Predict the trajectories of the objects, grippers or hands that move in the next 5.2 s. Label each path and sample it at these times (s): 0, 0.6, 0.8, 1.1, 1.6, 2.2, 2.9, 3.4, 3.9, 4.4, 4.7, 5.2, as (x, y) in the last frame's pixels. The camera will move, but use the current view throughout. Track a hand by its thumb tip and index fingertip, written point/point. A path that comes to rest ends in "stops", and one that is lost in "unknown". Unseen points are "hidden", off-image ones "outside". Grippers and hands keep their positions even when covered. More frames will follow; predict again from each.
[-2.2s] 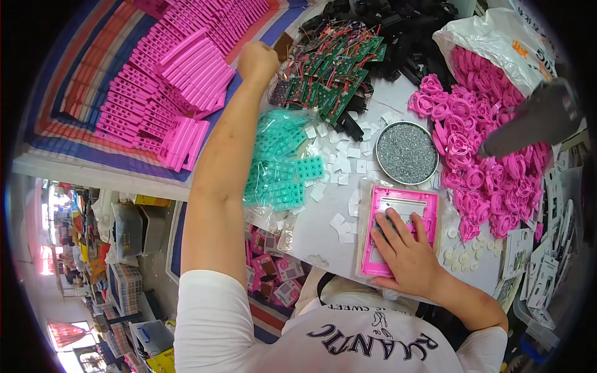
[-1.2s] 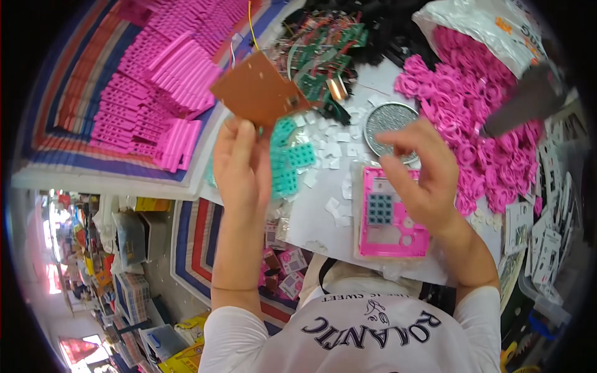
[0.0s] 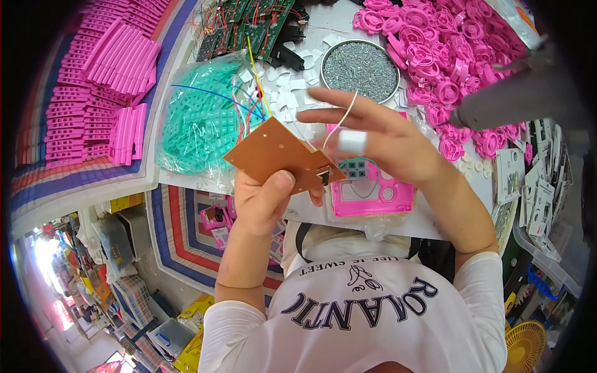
brown circuit board with wires: (282, 159) (367, 224) (364, 229) (365, 235) (359, 165) (362, 160) (353, 160) stops
gray electric screwdriver: (518, 98) (518, 98) (518, 98) (518, 98) (518, 98) (518, 98) (518, 98) (518, 98) (518, 98) (483, 140) (482, 163) (469, 156)
small white backing paper: (352, 142) hidden hidden hidden (366, 210) hidden hidden hidden hidden hidden hidden hidden
left hand: (281, 178)/(304, 148) (363, 240)/(376, 228) (355, 243)/(363, 227) (363, 249)/(375, 228) (354, 253)/(345, 188) (360, 260)/(369, 203) (348, 225)/(346, 180) (342, 95)/(339, 84) (353, 57)/(341, 59) (378, 164)/(369, 158) (370, 176)/(367, 172) (372, 177)/(371, 169)
right hand: (344, 136)/(318, 101) (393, 249)/(383, 212) (397, 245)/(394, 230) (386, 231)/(375, 211) (365, 157)/(355, 134) (368, 151)/(354, 127) (370, 149)/(360, 112) (361, 210)/(358, 169) (563, 111)/(546, 68) (482, 163)/(465, 80) (474, 214)/(478, 140) (420, 196)/(430, 127)

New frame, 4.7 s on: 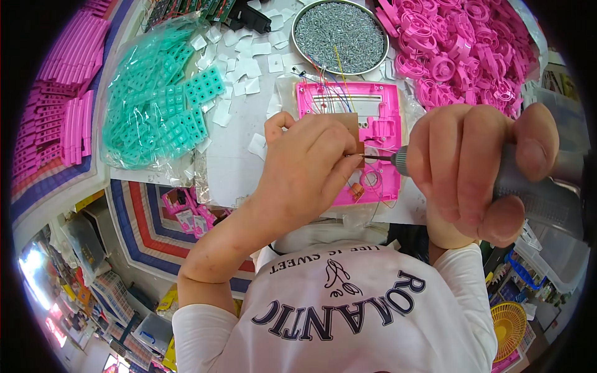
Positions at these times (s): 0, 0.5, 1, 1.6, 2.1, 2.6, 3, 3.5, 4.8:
gray electric screwdriver: (518, 182) (508, 172) (497, 134) (473, 130) (481, 184) (461, 180) (428, 226) (452, 237) (480, 71)
left hand: (351, 160)/(350, 157) (354, 163)/(355, 154) (336, 26)/(322, 26) (327, 161)/(329, 158) (339, 167)/(337, 161) (296, 158)/(288, 164) (316, 173)/(310, 171) (328, 196)/(325, 192) (360, 203)/(357, 192)
right hand: (506, 251)/(539, 169) (450, 226)/(484, 134) (450, 132)/(450, 64) (344, 137)/(372, 107) (424, 246)/(420, 156) (371, 208)/(379, 145) (321, 220)/(342, 189) (396, 297)/(388, 233) (451, 118)/outside

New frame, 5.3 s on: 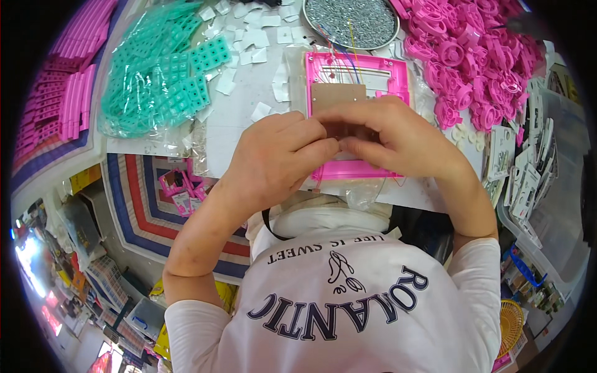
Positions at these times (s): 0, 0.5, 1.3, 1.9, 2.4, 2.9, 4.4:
left hand: (320, 152)/(331, 147) (321, 137)/(324, 139) (322, 156)/(321, 145) (309, 142)/(312, 140) (320, 150)/(318, 149) (319, 150)/(319, 150) (329, 156)/(327, 153)
right hand: (347, 142)/(326, 125) (343, 141)/(342, 133) (340, 149)/(343, 140) (344, 146)/(345, 139) (342, 149)/(345, 139) (344, 151)/(345, 140) (347, 155)/(348, 143)

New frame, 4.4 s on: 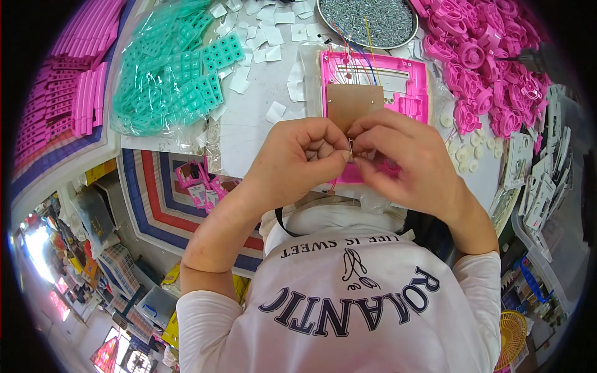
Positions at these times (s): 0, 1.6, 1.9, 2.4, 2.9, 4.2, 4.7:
left hand: (344, 159)/(343, 156) (351, 162)/(351, 156) (353, 162)/(352, 156) (339, 159)/(343, 154) (362, 164)/(354, 161) (347, 161)/(348, 159) (354, 132)/(351, 143)
right hand: (364, 159)/(365, 147) (368, 163)/(369, 153) (366, 165)/(370, 151) (367, 163)/(370, 155) (371, 170)/(372, 163) (371, 167)/(373, 162) (365, 164)/(374, 149)

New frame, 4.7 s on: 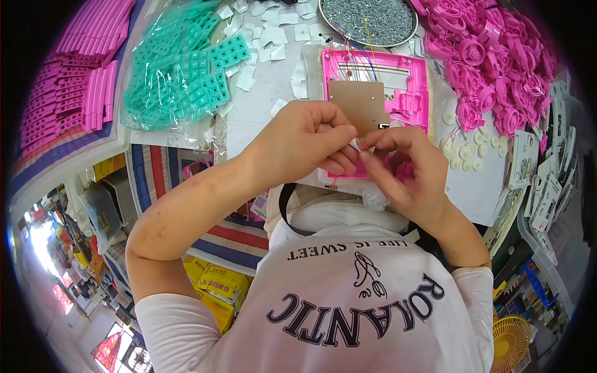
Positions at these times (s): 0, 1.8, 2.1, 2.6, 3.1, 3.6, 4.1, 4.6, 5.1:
left hand: (355, 128)/(353, 139) (354, 147)/(366, 136) (334, 94)/(327, 79) (323, 189)/(318, 189) (314, 157)/(309, 164) (355, 184)/(370, 169) (339, 136)/(345, 120) (343, 139)/(347, 123) (403, 142)/(413, 129)
right hand: (366, 160)/(374, 144) (364, 172)/(358, 161) (376, 193)/(362, 175) (370, 179)/(364, 156) (364, 187)/(345, 146) (384, 180)/(382, 145) (380, 208)/(379, 193) (424, 166)/(423, 150) (404, 202)/(404, 186)

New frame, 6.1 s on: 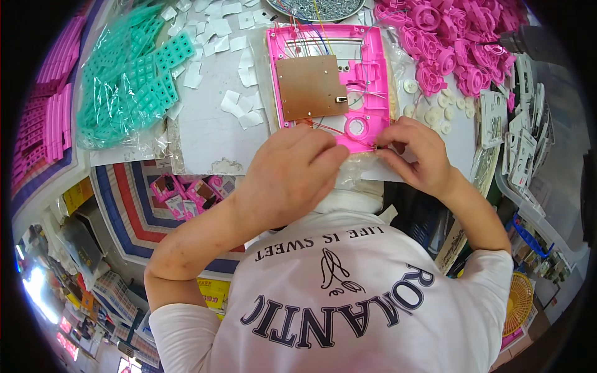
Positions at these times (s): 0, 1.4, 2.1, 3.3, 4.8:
left hand: (332, 175)/(347, 152) (341, 148)/(347, 122) (309, 49)/(319, 33) (335, 60)/(327, 56) (320, 2)/outside
right hand: (383, 156)/(381, 141) (336, 56)/(336, 46) (345, 41)/(349, 36) (372, 88)/(363, 72) (358, 108)/(350, 68)

